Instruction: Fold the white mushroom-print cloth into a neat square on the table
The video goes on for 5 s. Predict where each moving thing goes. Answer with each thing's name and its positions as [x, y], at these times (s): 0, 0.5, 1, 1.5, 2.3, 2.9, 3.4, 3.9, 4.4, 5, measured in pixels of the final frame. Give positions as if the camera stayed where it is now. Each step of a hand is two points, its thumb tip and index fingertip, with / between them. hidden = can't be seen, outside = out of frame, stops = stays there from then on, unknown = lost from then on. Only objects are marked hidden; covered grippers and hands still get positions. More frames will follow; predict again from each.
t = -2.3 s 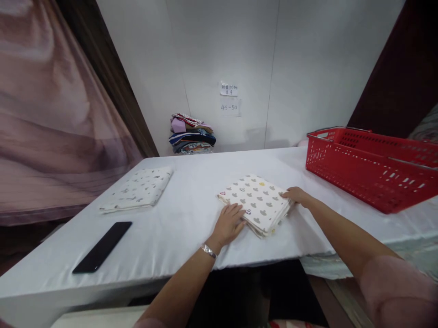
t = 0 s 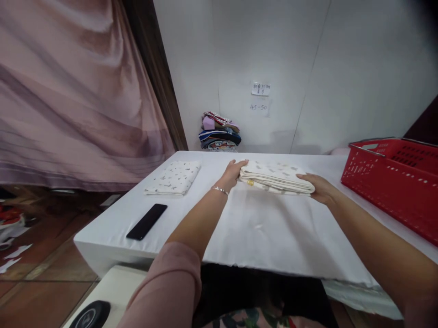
folded white mushroom-print cloth: [275, 177] [253, 190] stops
left hand: [248, 157]/[234, 157] [236, 191]/[226, 187] [242, 203]/[247, 201] [243, 201]/[244, 206] [245, 203]/[244, 207] [248, 207]/[250, 208] [248, 209]/[251, 211] [248, 205]/[249, 208] [239, 206]/[244, 205] [235, 207]/[240, 207]
right hand: [295, 177]/[290, 176] [270, 198]/[275, 196] [267, 206]/[263, 207] [267, 203]/[266, 208] [265, 204]/[263, 208] [265, 205]/[264, 209] [263, 208]/[259, 207] [259, 207]/[258, 208] [271, 209]/[262, 204] [273, 213]/[266, 212]

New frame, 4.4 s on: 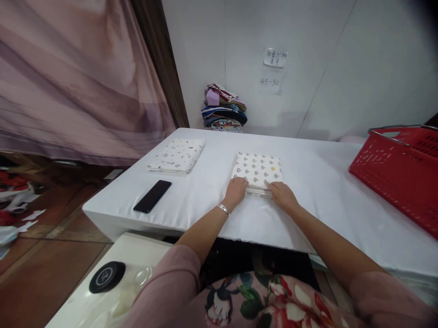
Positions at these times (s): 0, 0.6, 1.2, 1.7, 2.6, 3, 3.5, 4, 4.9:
folded white mushroom-print cloth: [257, 172] [257, 173] [257, 173] [258, 173] [257, 173] [257, 173] [257, 173] [259, 177] [279, 186]
left hand: [243, 187]/[248, 187] [240, 188]/[244, 188] [249, 194]/[253, 193] [251, 182]/[250, 181] [247, 175]/[243, 172] [249, 172]/[244, 165] [249, 172]/[244, 165] [251, 176]/[245, 169] [245, 187]/[244, 178]
right hand: [275, 192]/[266, 187] [277, 196]/[269, 195] [275, 198]/[269, 194] [258, 200]/[255, 188] [263, 176]/[268, 170] [265, 170]/[269, 165] [268, 171]/[270, 165] [278, 189]/[283, 178] [283, 212]/[277, 203]

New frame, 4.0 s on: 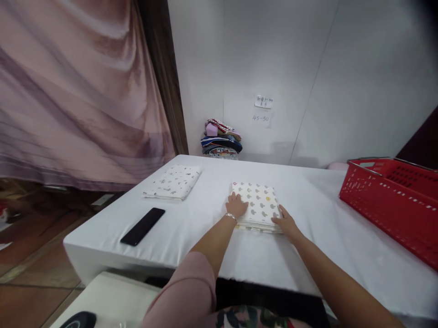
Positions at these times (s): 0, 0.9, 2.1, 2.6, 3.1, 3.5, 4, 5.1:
folded white mushroom-print cloth: [255, 205] [273, 215] [272, 216] stops
left hand: [247, 204]/[241, 196] [241, 216]/[240, 206] [240, 219]/[244, 208] [245, 219]/[248, 216] [244, 220]/[247, 216] [250, 224]/[250, 225] [247, 224]/[248, 223] [239, 223]/[242, 222]
right hand: [274, 217]/[279, 205] [281, 244]/[274, 233] [277, 246]/[272, 236] [276, 238]/[271, 230] [271, 230]/[264, 219] [272, 230]/[265, 219] [272, 231]/[265, 221] [270, 233]/[264, 224]

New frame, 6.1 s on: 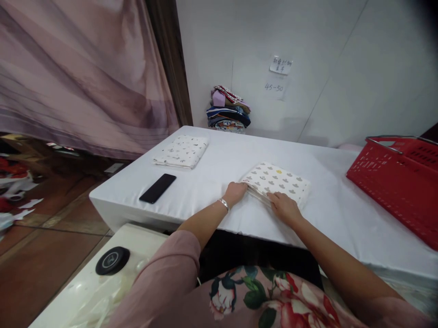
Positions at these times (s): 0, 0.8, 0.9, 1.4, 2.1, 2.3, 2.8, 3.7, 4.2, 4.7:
folded white mushroom-print cloth: [276, 186] [275, 186] [276, 186] [275, 185] [277, 184] [274, 186] [275, 187] [264, 181] stops
left hand: [242, 190]/[243, 190] [236, 191]/[240, 187] [241, 189]/[243, 186] [253, 190]/[255, 185] [262, 186]/[260, 178] [261, 187]/[260, 179] [261, 187]/[261, 179] [245, 159]/[240, 155] [245, 181]/[239, 182] [246, 189]/[242, 190]
right hand: [273, 202]/[267, 195] [276, 212]/[268, 199] [276, 212]/[268, 199] [277, 216]/[269, 202] [272, 196]/[270, 183] [280, 183]/[281, 175] [294, 182]/[295, 178] [286, 191]/[286, 193] [291, 188]/[288, 192] [290, 189]/[288, 192]

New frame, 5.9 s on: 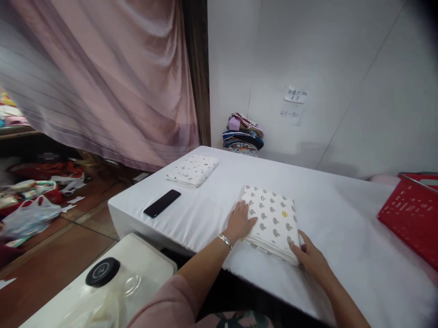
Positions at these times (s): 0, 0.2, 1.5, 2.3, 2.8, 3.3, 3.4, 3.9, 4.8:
left hand: [255, 218]/[249, 205] [255, 218]/[248, 205] [258, 206]/[252, 194] [259, 205]/[253, 194] [259, 205]/[254, 194] [259, 205]/[254, 195] [259, 205]/[254, 195] [254, 209]/[250, 198] [253, 232]/[255, 228]
right hand: [292, 241]/[298, 231] [280, 222]/[284, 207] [259, 197]/[263, 190] [289, 203]/[297, 201] unknown

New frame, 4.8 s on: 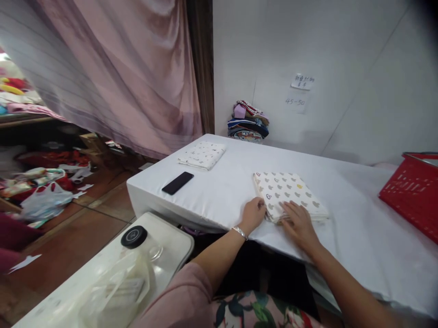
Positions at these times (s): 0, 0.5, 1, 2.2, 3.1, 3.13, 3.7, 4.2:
left hand: [264, 207]/[265, 203] [263, 206]/[265, 199] [263, 206]/[266, 201] [269, 204]/[266, 207] [271, 205]/[276, 210] [271, 205]/[276, 210] [268, 203]/[266, 205] [266, 201]/[266, 202]
right hand: [285, 218]/[282, 205] [274, 221]/[271, 206] [278, 210]/[273, 205] [279, 208]/[277, 205] [279, 210]/[275, 201] [280, 210]/[277, 201] [280, 212]/[274, 202] [278, 214]/[273, 201]

